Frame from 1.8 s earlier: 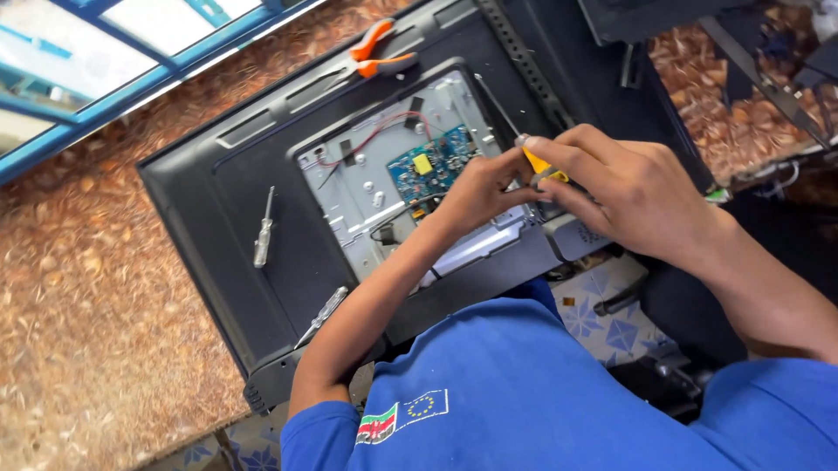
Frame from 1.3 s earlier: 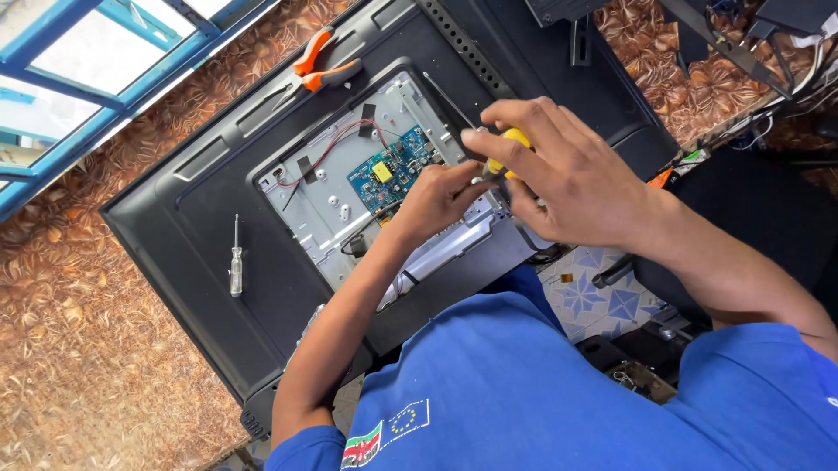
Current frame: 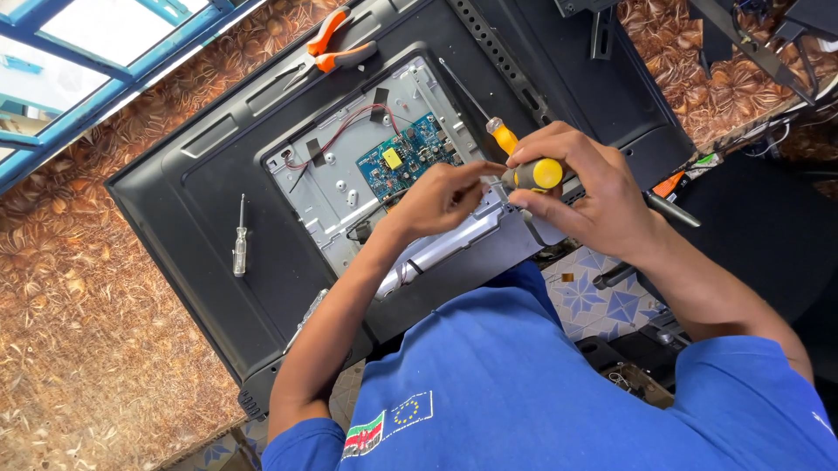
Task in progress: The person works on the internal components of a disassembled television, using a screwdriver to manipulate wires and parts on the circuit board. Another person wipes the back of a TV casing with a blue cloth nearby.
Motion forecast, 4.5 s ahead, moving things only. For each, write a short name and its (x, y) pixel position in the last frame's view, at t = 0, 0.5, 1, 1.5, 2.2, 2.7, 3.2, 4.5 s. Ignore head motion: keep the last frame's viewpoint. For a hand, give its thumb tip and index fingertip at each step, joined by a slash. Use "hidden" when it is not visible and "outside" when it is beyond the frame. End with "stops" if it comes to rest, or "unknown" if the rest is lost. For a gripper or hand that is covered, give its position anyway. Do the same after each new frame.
gray and yellow screwdriver: (526, 175) (525, 172) (558, 168) (620, 159) (627, 158) (568, 256) hidden (543, 159)
narrow metal bracket strip: (453, 128) (453, 128) (453, 128) (453, 128) (453, 128) (462, 140) (471, 131) (460, 108)
left hand: (482, 188)/(508, 178) (511, 202)/(503, 164) (485, 178)/(486, 176) (494, 197)/(496, 178) (510, 159)/(495, 149) (435, 100)/(427, 138) (453, 90)/(441, 109) (459, 222)/(447, 216)
right hand: (512, 204)/(519, 157) (534, 167)/(523, 148) (583, 153)/(582, 151) (671, 137)/(670, 132) (696, 135)/(693, 125) (515, 194)/(512, 192) (488, 202)/(496, 192) (590, 85)/(596, 79)

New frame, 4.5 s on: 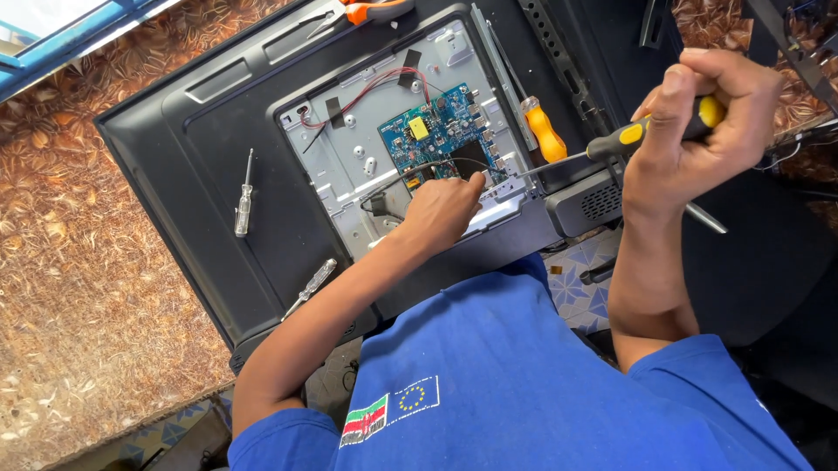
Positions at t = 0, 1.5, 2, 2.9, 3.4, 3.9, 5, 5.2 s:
gray and yellow screwdriver: (610, 147) (576, 163) (575, 161) (584, 156) (595, 132) (557, 171) (554, 153) (566, 150)
metal bracket with round holes: (482, 207) (482, 207) (482, 207) (482, 207) (482, 207) (453, 206) (457, 208) (466, 243)
left hand: (478, 205)/(467, 196) (459, 208)/(463, 205) (474, 206)/(464, 203) (450, 226)/(439, 214) (418, 247)/(400, 238) (400, 239)/(389, 247) (388, 241)/(399, 238) (413, 246)/(408, 248)
right hand: (686, 69)/(687, 64) (635, 130)/(637, 122) (632, 128)/(637, 118) (613, 125)/(638, 137) (648, 68)/(665, 86) (550, 191)/(588, 152) (623, 157)/(569, 155) (586, 136)/(604, 123)

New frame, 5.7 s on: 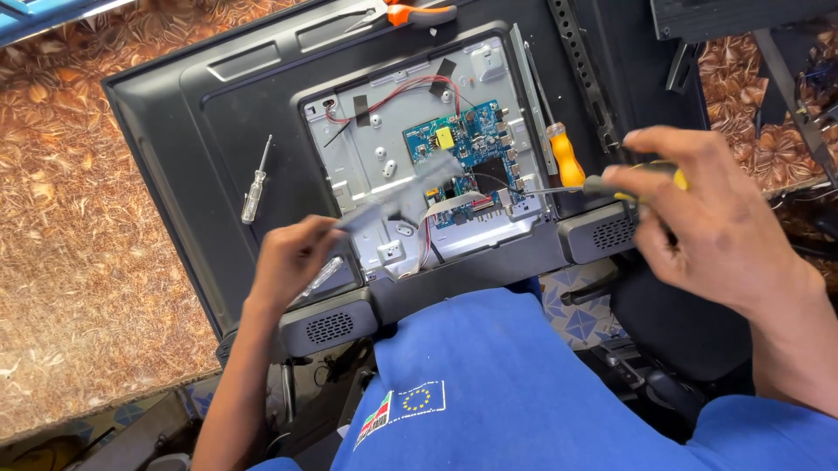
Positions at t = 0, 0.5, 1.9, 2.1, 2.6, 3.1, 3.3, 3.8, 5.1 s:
gray and yellow screwdriver: (602, 186) (597, 186) (642, 203) (622, 197) (615, 195) (616, 196) (613, 197) (588, 213) (605, 201)
metal bracket with round holes: (397, 195) (207, 164) (225, 164) stops
left hand: (339, 236)/(341, 230) (209, 212)/(213, 223) (418, 306)/(428, 313) (444, 280)/(449, 288) (440, 269)/(444, 280) stops
right hand: (655, 202)/(615, 171) (644, 165)/(630, 148) (701, 214)/(706, 203) (668, 200)/(675, 194) (662, 195)/(668, 189) (664, 200)/(664, 196) (660, 203)/(657, 194) (637, 239)/(599, 229) (654, 208)/(638, 196)

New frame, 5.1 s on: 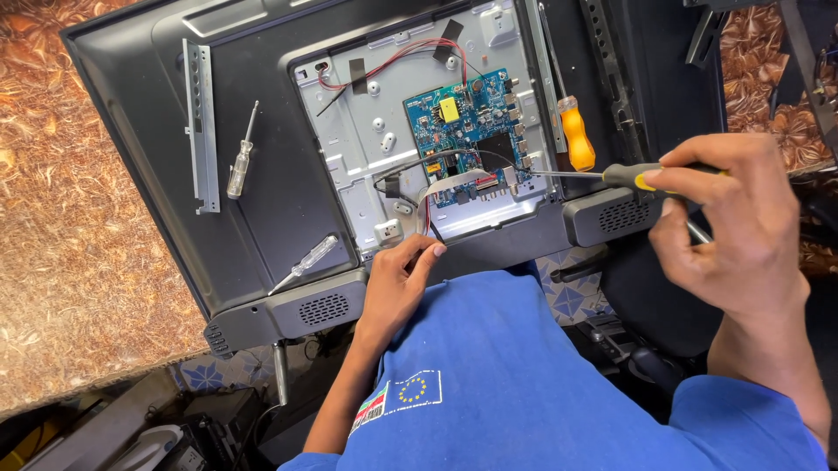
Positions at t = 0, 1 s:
gray and yellow screwdriver: (622, 177) (667, 206)
left hand: (439, 245)/(442, 258) (436, 211)/(432, 252)
right hand: (675, 186)/(660, 172) (754, 224)/(775, 211)

